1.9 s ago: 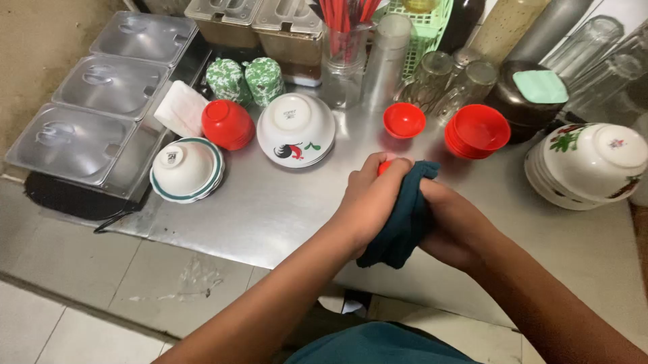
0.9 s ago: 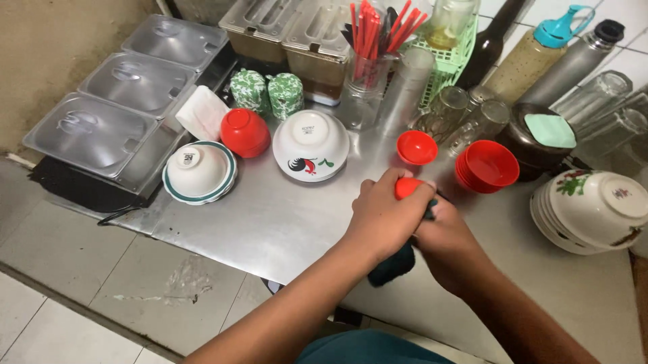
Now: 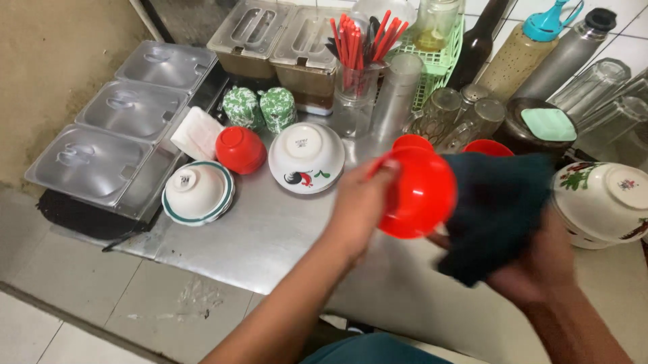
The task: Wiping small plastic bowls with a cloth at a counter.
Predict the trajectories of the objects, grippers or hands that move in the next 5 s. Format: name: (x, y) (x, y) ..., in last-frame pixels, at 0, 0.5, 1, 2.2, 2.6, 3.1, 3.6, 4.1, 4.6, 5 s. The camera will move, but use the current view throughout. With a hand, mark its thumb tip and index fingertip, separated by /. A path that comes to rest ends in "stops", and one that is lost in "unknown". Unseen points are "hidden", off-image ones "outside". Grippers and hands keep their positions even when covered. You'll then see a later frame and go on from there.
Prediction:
small red plastic bowl: (415, 193) (394, 203) (390, 201) (392, 228) (425, 208) (439, 215) (428, 240) (463, 202) (445, 222) (408, 208)
dark teal cloth: (493, 212) (439, 234) (442, 206) (418, 219) (452, 213) (468, 216) (444, 209) (447, 176) (457, 214) (422, 216)
left hand: (393, 163)/(406, 166) (429, 196)/(401, 154) (452, 219)/(410, 195) (382, 183)/(411, 185) (392, 181)/(422, 182) (423, 186)/(446, 196) (435, 212)/(444, 224) (483, 252)/(458, 216) (462, 248)/(475, 252) (412, 235)/(425, 228)
right hand: (542, 176)/(477, 164) (447, 191)/(411, 187) (447, 199)/(416, 195) (406, 213)/(415, 176) (471, 171)/(435, 167) (481, 176)/(437, 173) (448, 188)/(434, 184) (485, 165)/(461, 172) (464, 178)/(449, 182) (439, 180)/(425, 182)

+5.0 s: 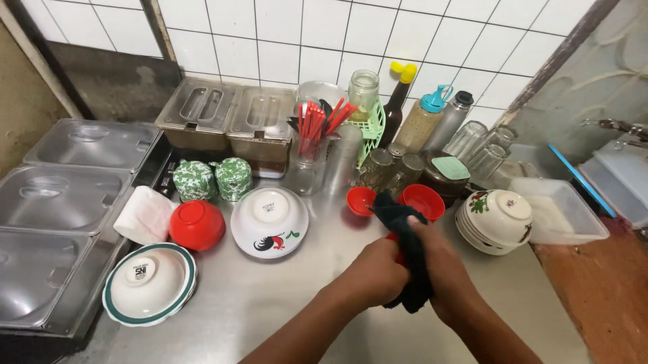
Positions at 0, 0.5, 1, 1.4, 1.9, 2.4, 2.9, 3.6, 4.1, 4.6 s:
small red plastic bowl: (396, 249) (373, 256) (349, 264) (353, 268) (349, 271) (402, 236) (417, 227) (425, 232) (438, 234) (442, 247)
dark teal cloth: (409, 253) (370, 255) (359, 258) (366, 256) (366, 252) (429, 231) (436, 238) (438, 253) (444, 209) (460, 259)
left hand: (407, 271)/(412, 263) (365, 272)/(383, 262) (355, 282)/(364, 275) (363, 279)/(371, 275) (360, 267)/(373, 261) (391, 210)/(409, 208) (394, 206)/(433, 204) (488, 228)/(479, 247) (500, 255)/(470, 243) (437, 233)/(456, 236)
right hand: (417, 221)/(402, 224) (370, 220)/(363, 218) (359, 225)/(353, 230) (362, 222)/(346, 241) (362, 218)/(353, 218) (425, 193)/(408, 191) (433, 242)/(440, 203) (448, 223)/(425, 218) (438, 205)/(422, 207) (467, 215)/(438, 217)

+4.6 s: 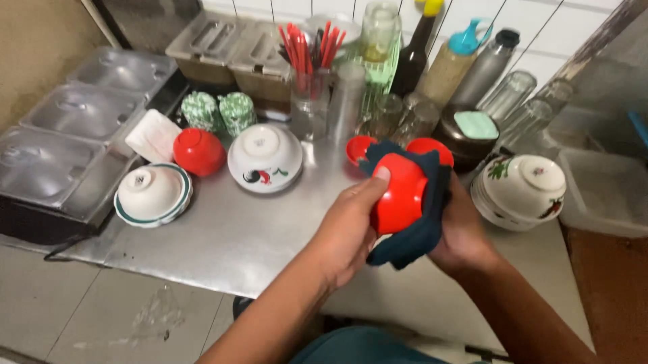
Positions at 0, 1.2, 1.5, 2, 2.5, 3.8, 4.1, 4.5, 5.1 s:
small red plastic bowl: (398, 193) (387, 208) (390, 215) (370, 195) (389, 188) (405, 196) (409, 197) (401, 197) (394, 195)
dark teal cloth: (423, 212) (412, 201) (412, 204) (389, 195) (411, 201) (424, 184) (432, 194) (421, 185) (414, 191)
left hand: (380, 171)/(411, 181) (381, 184)/(402, 196) (383, 190)/(401, 201) (374, 174)/(393, 182) (392, 172)/(409, 178) (407, 181)/(423, 197) (410, 184)/(427, 201) (406, 181)/(422, 197) (398, 178)/(416, 192)
right hand: (441, 163)/(408, 163) (419, 164)/(402, 162) (417, 171)/(394, 168) (412, 180)/(387, 157) (441, 163)/(407, 143) (439, 165)/(416, 163) (433, 163)/(409, 169) (432, 163)/(414, 166) (410, 169)/(398, 149)

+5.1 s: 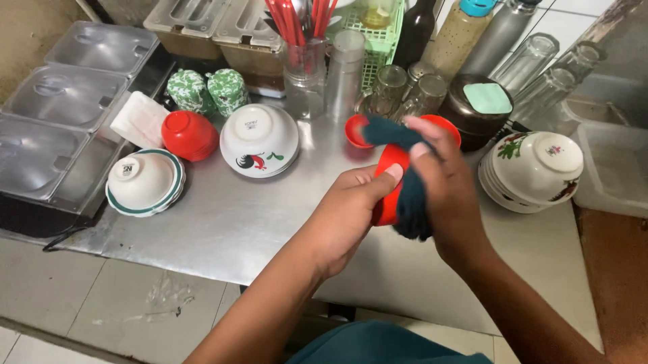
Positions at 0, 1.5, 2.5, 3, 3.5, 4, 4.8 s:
small red plastic bowl: (390, 186) (381, 179) (376, 175) (381, 168) (384, 173) (358, 148) (361, 140)
dark teal cloth: (412, 182) (412, 177) (407, 159) (418, 142) (422, 143) (389, 131) (387, 134)
left hand: (395, 166)/(415, 182) (364, 152)/(389, 154) (409, 149)/(401, 153) (403, 150)/(402, 138) (398, 153)/(390, 135) (375, 135)/(362, 118) (380, 131)/(372, 110)
right hand: (408, 158)/(396, 133) (418, 138)/(391, 156) (414, 148)/(397, 139) (424, 118)/(400, 119) (422, 113)/(400, 118) (413, 111)/(364, 115) (398, 125)/(387, 95)

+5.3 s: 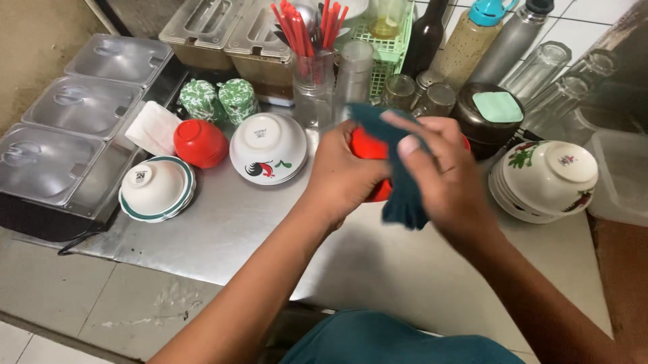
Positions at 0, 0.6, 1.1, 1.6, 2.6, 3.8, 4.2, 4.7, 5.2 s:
small red plastic bowl: (373, 162) (350, 170) (355, 165) (348, 148) (371, 135) (377, 145) (379, 147) (369, 154) (365, 158)
dark teal cloth: (400, 170) (396, 195) (406, 189) (412, 195) (427, 215) (433, 201) (436, 209) (428, 216) (419, 221)
left hand: (400, 162)/(390, 133) (376, 178)/(365, 145) (379, 172)/(366, 138) (361, 119)/(362, 117) (382, 129)/(378, 110) (386, 146)/(380, 127) (387, 149)/(377, 134) (379, 155)/(378, 144) (356, 135)/(367, 129)
right hand: (419, 137)/(402, 117) (400, 177)/(388, 143) (413, 169)/(396, 139) (406, 179)/(395, 144) (412, 183)/(402, 154) (423, 175)/(410, 144) (429, 177)/(416, 148) (416, 181)/(402, 158) (418, 182)/(407, 157)

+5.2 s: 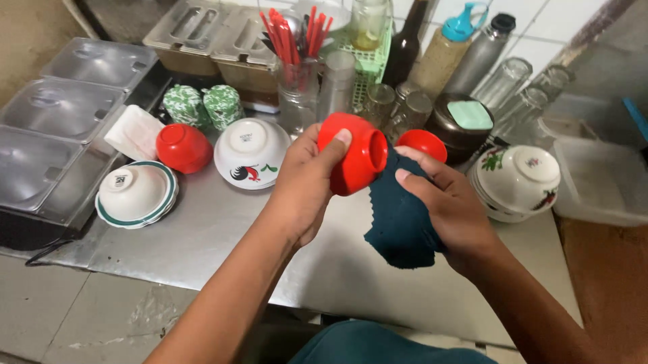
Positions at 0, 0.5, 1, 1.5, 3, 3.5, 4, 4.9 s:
small red plastic bowl: (352, 154) (350, 160) (365, 180) (349, 166) (363, 171) (346, 172) (352, 152) (364, 177)
dark teal cloth: (403, 214) (398, 223) (408, 209) (398, 233) (401, 187) (385, 182) (394, 177) (406, 189)
left hand: (344, 132)/(353, 128) (336, 137)/(352, 132) (369, 170)/(379, 162) (340, 146)/(354, 140) (365, 163)/(380, 160) (352, 154)/(366, 141) (381, 166)/(364, 131) (382, 188)/(377, 155)
right hand: (402, 177)/(391, 156) (389, 198)/(382, 175) (402, 183)/(392, 155) (393, 204)/(383, 185) (387, 161)/(373, 139) (387, 151)/(371, 122) (403, 136)/(383, 118) (398, 149)/(376, 129)

